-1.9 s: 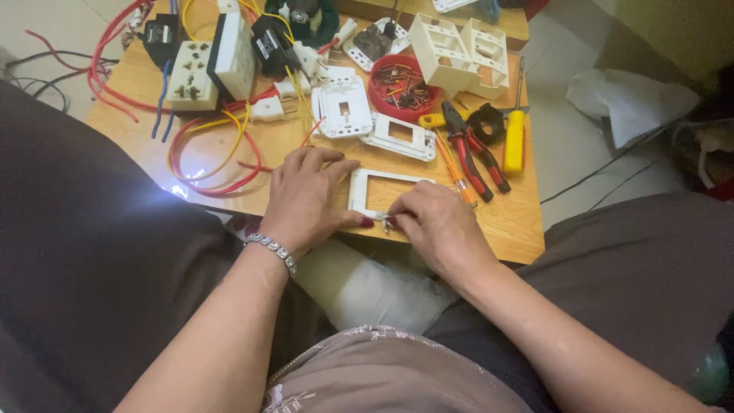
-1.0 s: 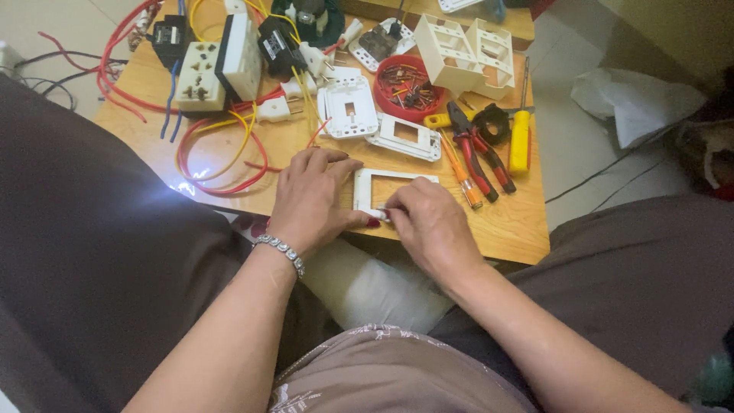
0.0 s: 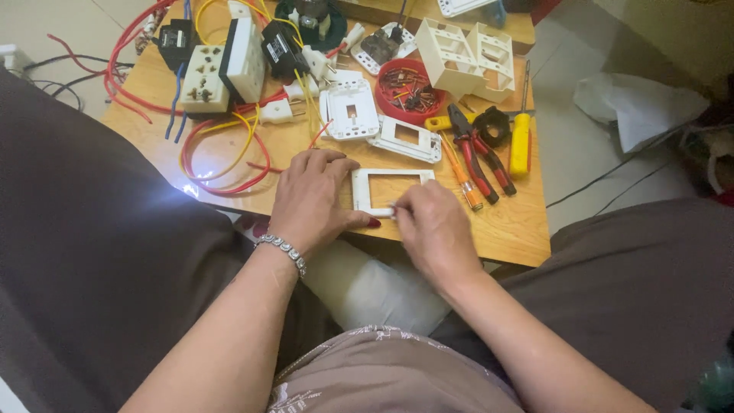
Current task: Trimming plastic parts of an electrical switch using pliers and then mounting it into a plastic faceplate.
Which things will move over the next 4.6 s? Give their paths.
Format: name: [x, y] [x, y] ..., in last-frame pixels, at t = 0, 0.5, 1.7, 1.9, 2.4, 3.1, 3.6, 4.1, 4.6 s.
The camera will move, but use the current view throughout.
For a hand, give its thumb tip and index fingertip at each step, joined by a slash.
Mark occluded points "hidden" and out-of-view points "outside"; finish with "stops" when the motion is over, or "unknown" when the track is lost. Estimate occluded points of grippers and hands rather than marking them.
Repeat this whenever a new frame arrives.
white rectangular faceplate frame: [391, 192] [399, 193] [385, 175] [385, 177] [382, 189] [385, 184] [404, 205] stops
small crumpled white wipe: [392, 210] [437, 204] [431, 233] [443, 223] [441, 208] [430, 200] [432, 200] [431, 191] [424, 186]
left hand: [372, 222]/[354, 167] [378, 223]/[359, 166] [392, 194]/[360, 159] [390, 199]/[358, 159] [370, 165]/[364, 164] [397, 215]/[373, 163] [408, 232]/[396, 179] [411, 226]/[397, 178] [412, 226]/[398, 178]
right hand: [400, 212]/[401, 211] [441, 212]/[444, 208] [438, 231]/[425, 222] [451, 224]/[439, 212] [447, 214]/[440, 199] [436, 205]/[434, 192] [437, 206]/[439, 200] [440, 203]/[436, 196] [434, 194]/[432, 188]

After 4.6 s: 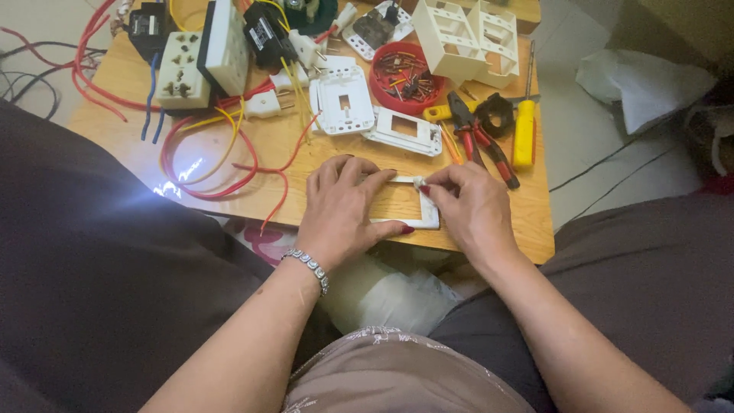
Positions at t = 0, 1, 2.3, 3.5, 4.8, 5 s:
white rectangular faceplate frame: [398, 203] [406, 200] [403, 179] [416, 172] [421, 180] [436, 158]
small crumpled white wipe: [420, 184] [435, 172] [434, 164] [406, 155] [450, 137] [389, 169]
left hand: [408, 228]/[392, 176] [402, 195]/[405, 175] [383, 182]/[385, 169] [390, 186]/[386, 172] [397, 196]/[396, 177] [393, 194]/[395, 181]
right hand: [431, 192]/[428, 186] [443, 182]/[438, 169] [437, 167]/[435, 159] [408, 161]/[405, 164] [456, 142]/[457, 145] [399, 174]/[398, 177]

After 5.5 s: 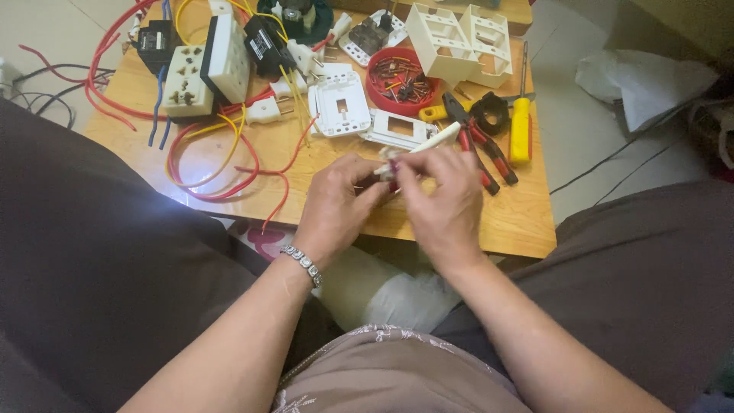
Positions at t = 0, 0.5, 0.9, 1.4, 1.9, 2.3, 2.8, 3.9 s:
white rectangular faceplate frame: [422, 153] [418, 170] [409, 178] [415, 172] [413, 174] [410, 177] [410, 174] [414, 179]
small crumpled white wipe: [388, 164] [468, 120] [403, 150] [384, 171] [394, 164] [405, 156] [395, 157] [410, 153]
right hand: [397, 168]/[398, 169] [474, 131]/[470, 124] [411, 160]/[409, 157] [393, 176]/[391, 169] [403, 167]/[401, 163] [407, 166]/[409, 160] [401, 161]/[399, 160] [416, 154]/[419, 161]

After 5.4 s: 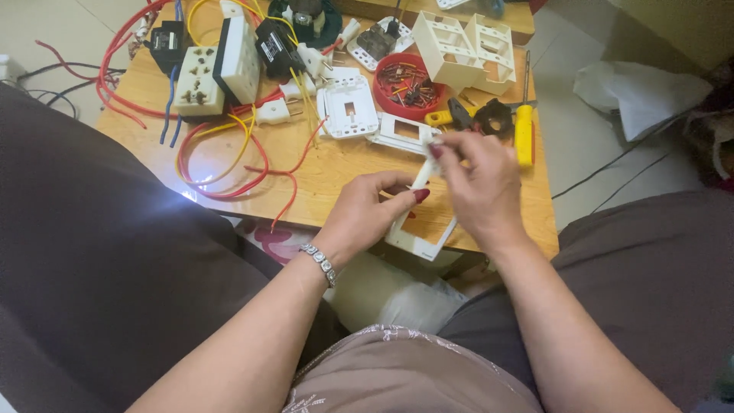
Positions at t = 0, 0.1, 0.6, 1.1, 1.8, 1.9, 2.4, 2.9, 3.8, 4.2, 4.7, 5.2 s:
white rectangular faceplate frame: [427, 210] [413, 215] [408, 212] [411, 219] [410, 213] [411, 224] [409, 216] [407, 206] [414, 178] [419, 177] [421, 183] [403, 171]
small crumpled white wipe: [434, 146] [407, 158] [411, 158] [398, 159] [410, 156] [390, 161] [403, 156] [404, 157] [448, 140] [438, 142] [441, 137] [408, 154]
left hand: [416, 200]/[418, 189] [412, 192]/[416, 181] [409, 184]/[408, 179] [411, 195]/[411, 187] [410, 184]/[408, 182] [410, 191]/[412, 190] [412, 188]/[414, 181] [407, 174]/[404, 173] [400, 176]/[393, 152] [402, 183]/[402, 149] [398, 186]/[398, 156] [402, 172]/[405, 154]
right hand: [436, 149]/[433, 145] [416, 162]/[410, 157] [417, 156]/[413, 155] [405, 161]/[403, 161] [420, 157]/[418, 160] [396, 162]/[395, 164] [412, 157]/[409, 159] [414, 152]/[410, 156] [457, 141]/[458, 125] [443, 139]/[434, 121] [445, 136]/[441, 120] [409, 161]/[408, 139]

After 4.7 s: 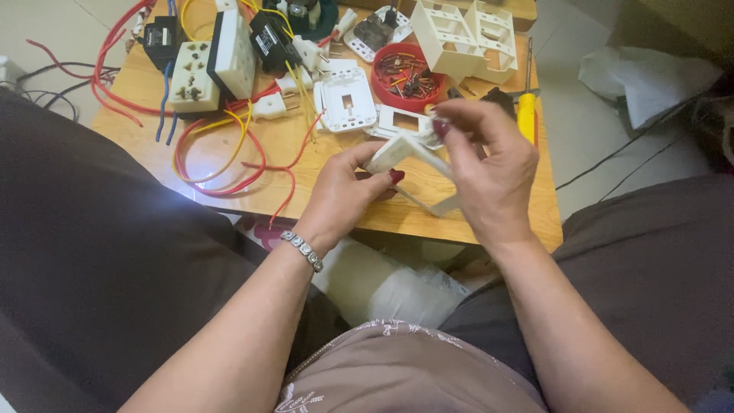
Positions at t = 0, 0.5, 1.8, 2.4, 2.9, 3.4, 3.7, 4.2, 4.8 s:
white rectangular faceplate frame: [420, 174] [400, 162] [391, 157] [398, 167] [382, 127] [420, 158] [477, 105] [468, 88] [490, 109]
small crumpled white wipe: [437, 126] [404, 145] [400, 144] [460, 140] [448, 159] [467, 179] [497, 145] [475, 167] [447, 196]
white switch mounting plate with wide opening: [405, 124] [405, 124] [405, 124] [405, 124] [405, 124] [405, 124] [383, 132] [394, 146] [388, 137]
left hand: [396, 178]/[395, 147] [399, 163]/[402, 145] [396, 170]/[397, 156] [378, 163]/[365, 141] [351, 138]/[338, 117] [358, 146]/[366, 159] [367, 137]/[371, 155] [370, 151]/[376, 157] [363, 135]/[369, 140]
right hand: [442, 125]/[436, 108] [405, 152]/[403, 129] [404, 139]/[394, 129] [469, 136]/[467, 128] [458, 154]/[452, 140] [452, 137]/[455, 141] [513, 102]/[501, 107] [509, 107]/[518, 143] [420, 155]/[421, 167]

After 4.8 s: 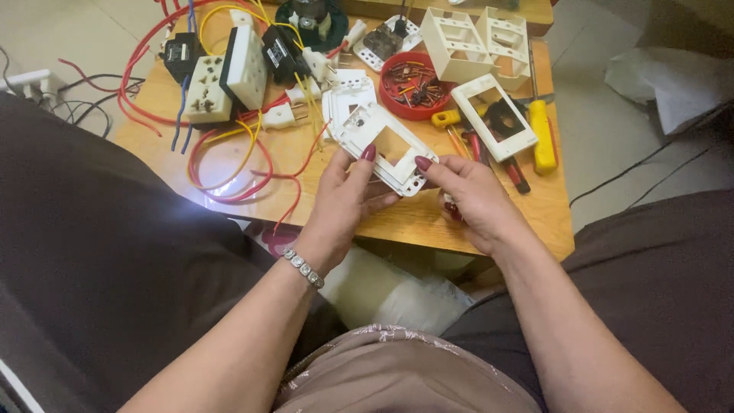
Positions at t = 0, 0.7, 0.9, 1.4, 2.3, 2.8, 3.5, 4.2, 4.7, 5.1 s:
small crumpled white wipe: [450, 204] [437, 208] [435, 205] [437, 205] [446, 194] [434, 198] [436, 197] [423, 195] stops
white switch mounting plate with wide opening: [388, 147] [378, 141] [378, 143] [374, 149] [410, 118] [394, 122] [400, 116] [379, 119] [384, 120] [385, 123]
left hand: [367, 143]/[374, 149] [395, 155]/[388, 147] [358, 125]/[370, 138] [336, 128]/[342, 124] [402, 162]/[404, 157] [393, 158]/[392, 160] [398, 163]/[399, 164] [388, 160]/[393, 161] [379, 159]/[388, 161] [382, 154]/[388, 159]
right hand: [423, 163]/[425, 175] [413, 165]/[411, 165] [410, 165]/[407, 166] [411, 165]/[412, 174] [429, 159]/[424, 159] [421, 159]/[414, 159] [417, 169]/[426, 162] [410, 166]/[409, 164] [421, 145]/[407, 141] [415, 150]/[406, 138]

